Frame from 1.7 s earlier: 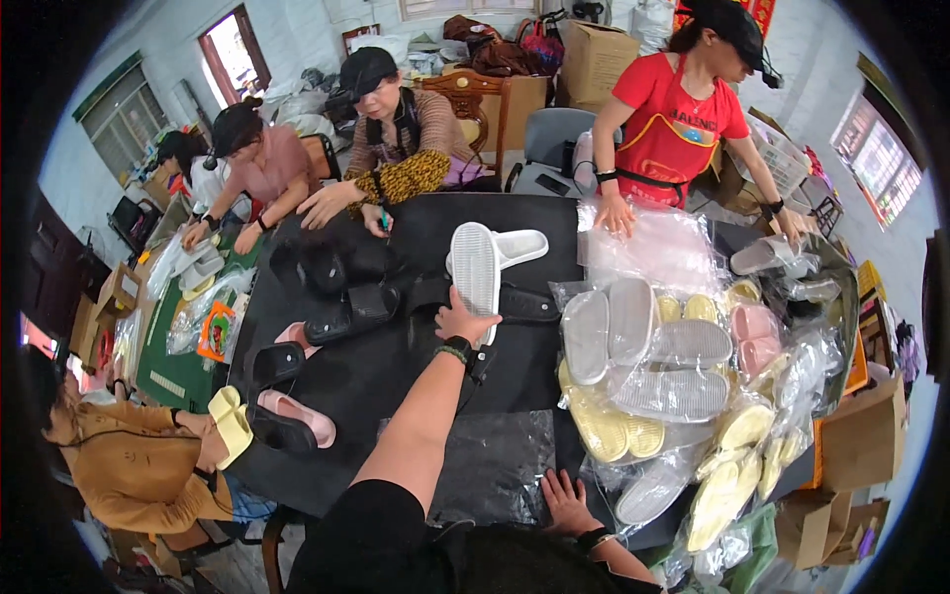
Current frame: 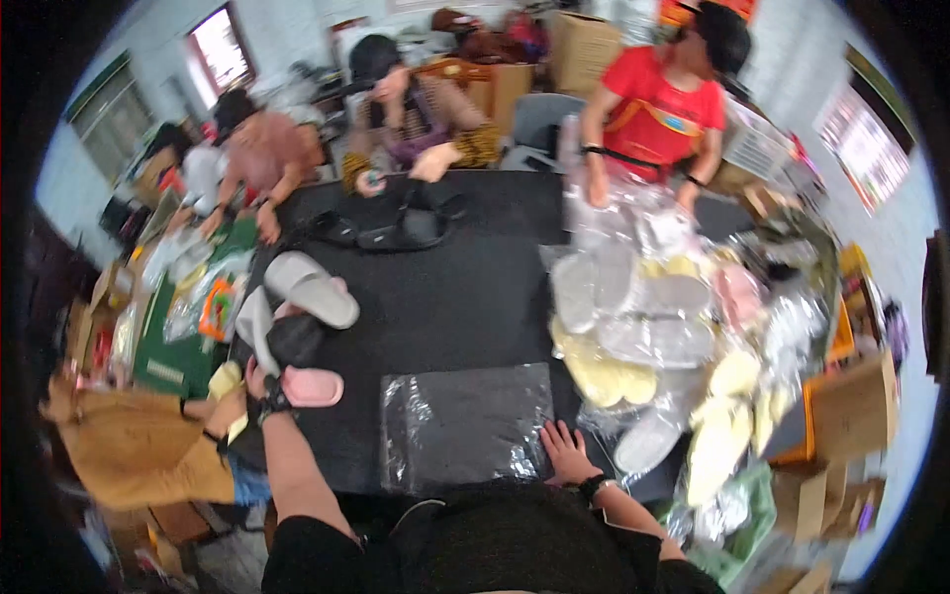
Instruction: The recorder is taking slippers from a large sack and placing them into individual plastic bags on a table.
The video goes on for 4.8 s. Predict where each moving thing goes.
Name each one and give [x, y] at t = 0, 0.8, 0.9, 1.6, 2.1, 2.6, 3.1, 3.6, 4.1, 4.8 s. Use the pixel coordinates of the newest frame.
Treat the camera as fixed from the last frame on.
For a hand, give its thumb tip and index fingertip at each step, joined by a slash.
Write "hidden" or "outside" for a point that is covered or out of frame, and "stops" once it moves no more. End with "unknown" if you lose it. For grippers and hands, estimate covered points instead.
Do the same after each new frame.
pair of grey slippers: [594, 285] [594, 285] [594, 285] [571, 314] [515, 418] [437, 370] stops
clear plastic bag: [591, 285] [591, 285] [591, 285] [568, 312] [510, 393] [435, 372] stops
left hand: [246, 362]/[241, 350] [327, 367]/[294, 348] [374, 387]/[353, 358] [480, 483]/[498, 461] [413, 442]/[400, 421] [400, 438]/[389, 423] [421, 469]/[409, 439] [373, 360]/[354, 336] [366, 328]/[345, 315] [417, 306]/[416, 306]
right hand: [540, 486]/[538, 429] [608, 366]/[600, 362] [611, 333]/[595, 338] [650, 290]/[634, 274] [499, 372]/[485, 342] [556, 442]/[576, 418] [562, 475]/[569, 448] [612, 564]/[591, 551] outside [494, 426]/[495, 419]

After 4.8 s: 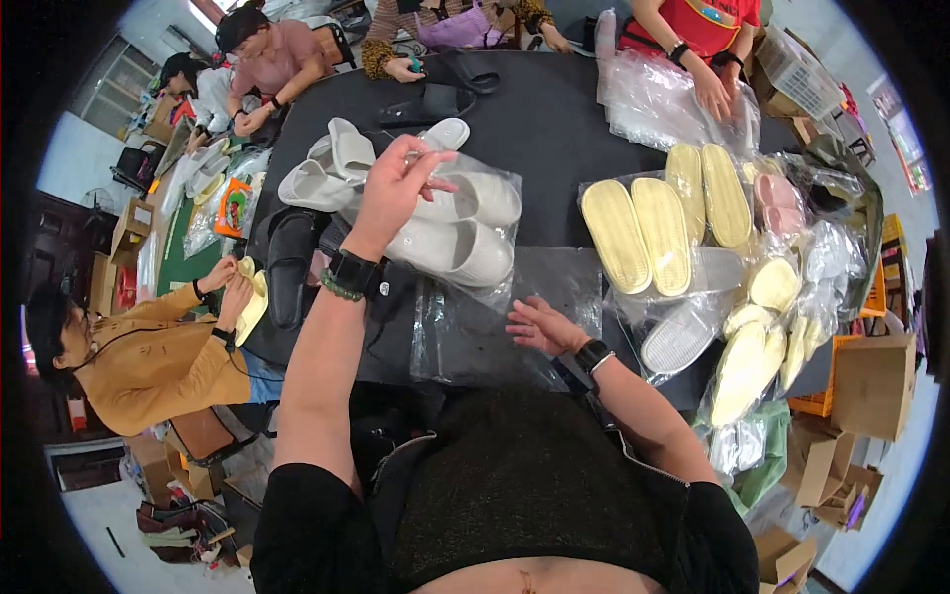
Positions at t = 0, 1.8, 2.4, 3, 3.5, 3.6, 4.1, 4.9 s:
pair of grey slippers: [453, 226] [525, 314] [529, 314] [447, 289] [304, 253] [341, 245] [507, 306] [498, 301]
clear plastic bag: [448, 226] [518, 302] [519, 295] [524, 284] [475, 296] [461, 308] stops
left hand: [432, 156]/[431, 156] [439, 315]/[452, 309] [513, 324]/[534, 296] [447, 298]/[446, 291] [283, 279]/[282, 270] [317, 278]/[317, 264] [502, 315]/[503, 310] [496, 312]/[494, 306]
right hand: [520, 303]/[524, 301] [575, 368]/[593, 292] [579, 372]/[591, 295] [582, 371]/[594, 293] [569, 372]/[581, 293] [572, 378]/[575, 302] [556, 382]/[566, 318] [589, 392]/[595, 316]

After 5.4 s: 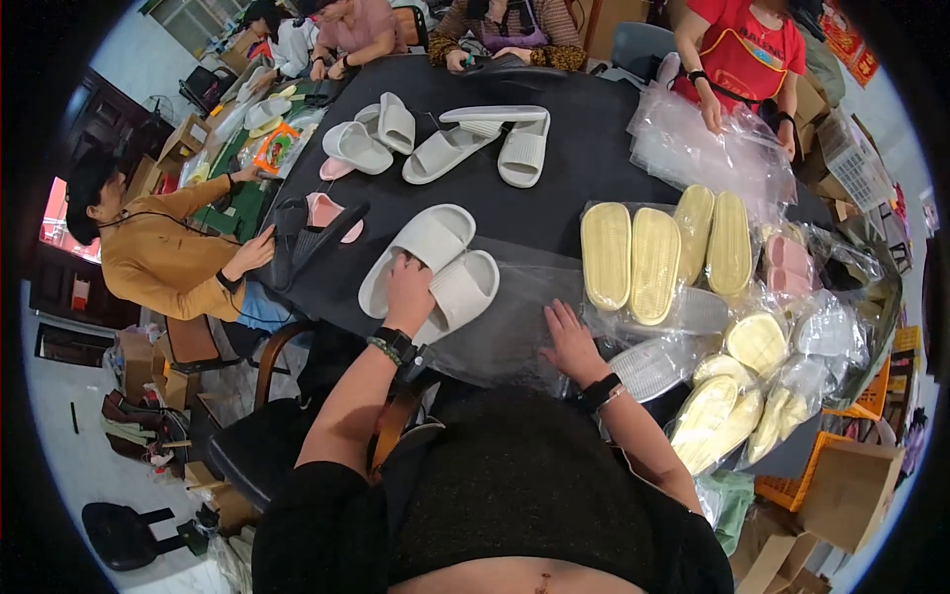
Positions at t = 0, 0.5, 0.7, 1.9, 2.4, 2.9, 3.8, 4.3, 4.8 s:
pair of grey slippers: [430, 273] [453, 285] [452, 290] [312, 192] [298, 202] stops
clear plastic bag: [497, 312] [503, 295] [486, 296] [486, 296] [486, 296] [486, 296] [486, 296] hidden hidden
pair of yellow slippers: [631, 261] [631, 261] [631, 261] [631, 261] [631, 261] [631, 261] [574, 251] [493, 255] [511, 318]
clear plastic bag: [631, 266] [631, 266] [631, 266] [631, 266] [631, 266] [631, 266] [559, 234] [456, 243] [488, 307]
left hand: [424, 285]/[425, 278] [454, 303]/[457, 297] [452, 309]/[455, 302] [355, 214]/[340, 206] [435, 315]/[418, 272] [459, 355]/[479, 320] [496, 258]/[499, 234] [431, 266]/[455, 254] [386, 297]/[385, 300]
right hand: [540, 359]/[552, 305] [531, 335]/[562, 276] [535, 382]/[549, 310] [545, 396]/[551, 326] [553, 399]/[555, 331] [609, 312]/[607, 276] [599, 273]/[640, 231] [523, 312]/[548, 274] [539, 366]/[570, 338]

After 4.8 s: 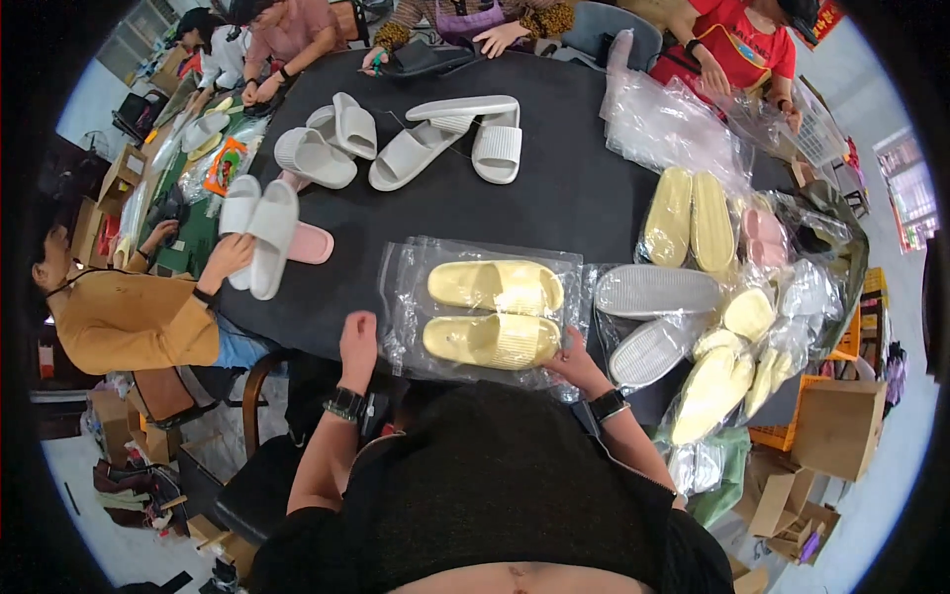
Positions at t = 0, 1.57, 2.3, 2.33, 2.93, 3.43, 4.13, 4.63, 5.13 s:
pair of yellow slippers: [494, 313] [512, 314] [390, 290] [374, 288] [411, 243] [498, 315] [397, 252] [401, 131] [401, 131]
clear plastic bag: [487, 313] [506, 288] [532, 277] [518, 293] stops
left hand: [375, 319]/[372, 322] [494, 329]/[519, 301] [387, 295]/[387, 290] [372, 295]/[373, 288] [398, 263]/[396, 254] [496, 319]/[500, 314] [391, 246]/[394, 238] [449, 225]/[453, 202] [461, 346]/[473, 318]
right hand: [543, 362]/[567, 329] [558, 378]/[578, 304] [556, 380]/[577, 306] [555, 379]/[576, 306] [551, 383]/[566, 312] [549, 385]/[562, 313] [550, 388]/[566, 316] [555, 359]/[574, 310] [631, 378]/[631, 339]

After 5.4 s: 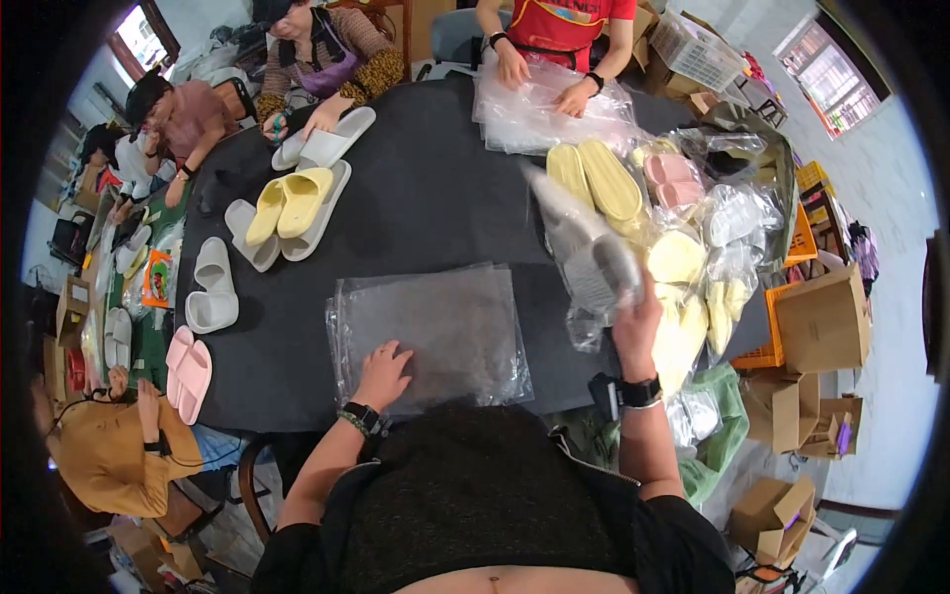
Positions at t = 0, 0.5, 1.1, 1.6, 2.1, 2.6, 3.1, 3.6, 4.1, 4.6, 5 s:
pair of grey slippers: [594, 260] [476, 275] [429, 331] [424, 350] [421, 352] [425, 349] [430, 344] [433, 345] [361, 341] [280, 335] [396, 319]
clear plastic bag: [588, 267] [470, 273] [422, 333] [415, 347] [413, 348] [414, 346] [415, 339] [416, 334] [425, 333] [451, 335] [451, 335]
thin white string: hidden hidden [532, 281] [527, 271] [547, 311] stops
left hand: [408, 378]/[409, 350] [374, 314]/[384, 301] [348, 331]/[346, 339] [342, 338]/[340, 336] [339, 334]/[351, 334] [338, 310]/[354, 303] [324, 333]/[334, 322] [422, 359]/[436, 329] [360, 346]/[363, 331] [269, 349]/[261, 356] [396, 323]/[387, 320]
right hand: [618, 290]/[626, 261] [571, 285]/[556, 269] [513, 358]/[516, 358] [514, 381]/[517, 377] [596, 358]/[606, 332] [508, 384]/[493, 312] [512, 383]/[501, 308] unknown

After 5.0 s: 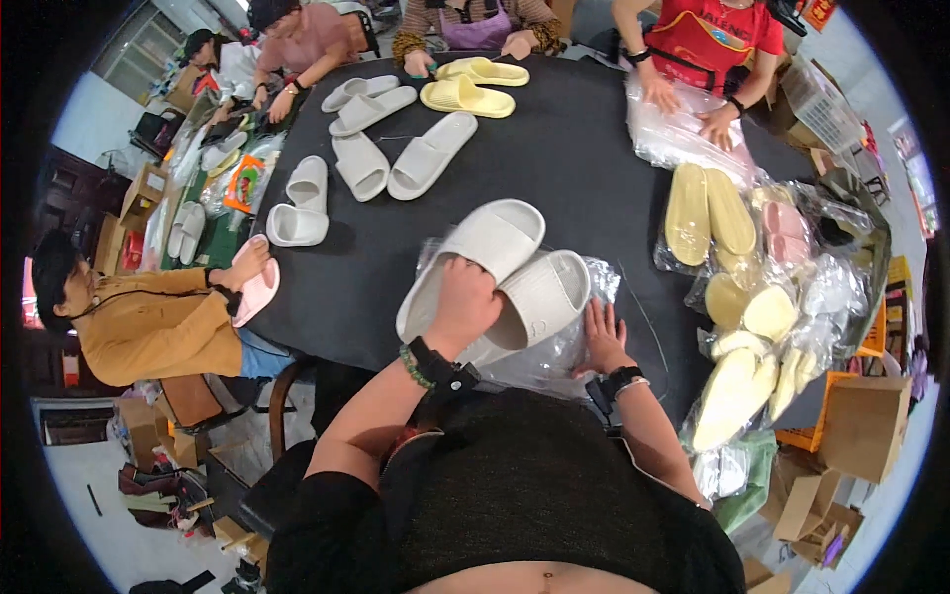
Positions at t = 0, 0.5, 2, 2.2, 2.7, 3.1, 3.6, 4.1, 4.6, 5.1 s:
pair of grey slippers: [494, 287] [488, 308] [312, 235] stops
bagged pair of yellow slippers: [733, 396] [733, 396] [733, 396] [738, 391] [764, 395] [624, 260] [512, 314] [507, 324] [510, 307] [509, 310]
left hand: [495, 292]/[487, 286] [487, 317]/[483, 312] [478, 360]/[488, 318] [479, 359]/[489, 317] [477, 357]/[487, 318] [493, 275]/[532, 282] [431, 272]/[433, 255] [465, 297]/[450, 295] [465, 288]/[456, 285] [433, 286]/[445, 303]
right hand: [578, 383]/[590, 306] [580, 380]/[593, 304] [690, 380]/[740, 352] [700, 403]/[743, 388] [798, 431]/[800, 415] [664, 323]/[679, 277] [576, 396]/[561, 366] [576, 373]/[579, 364] [578, 375]/[602, 341] [586, 386]/[613, 330]

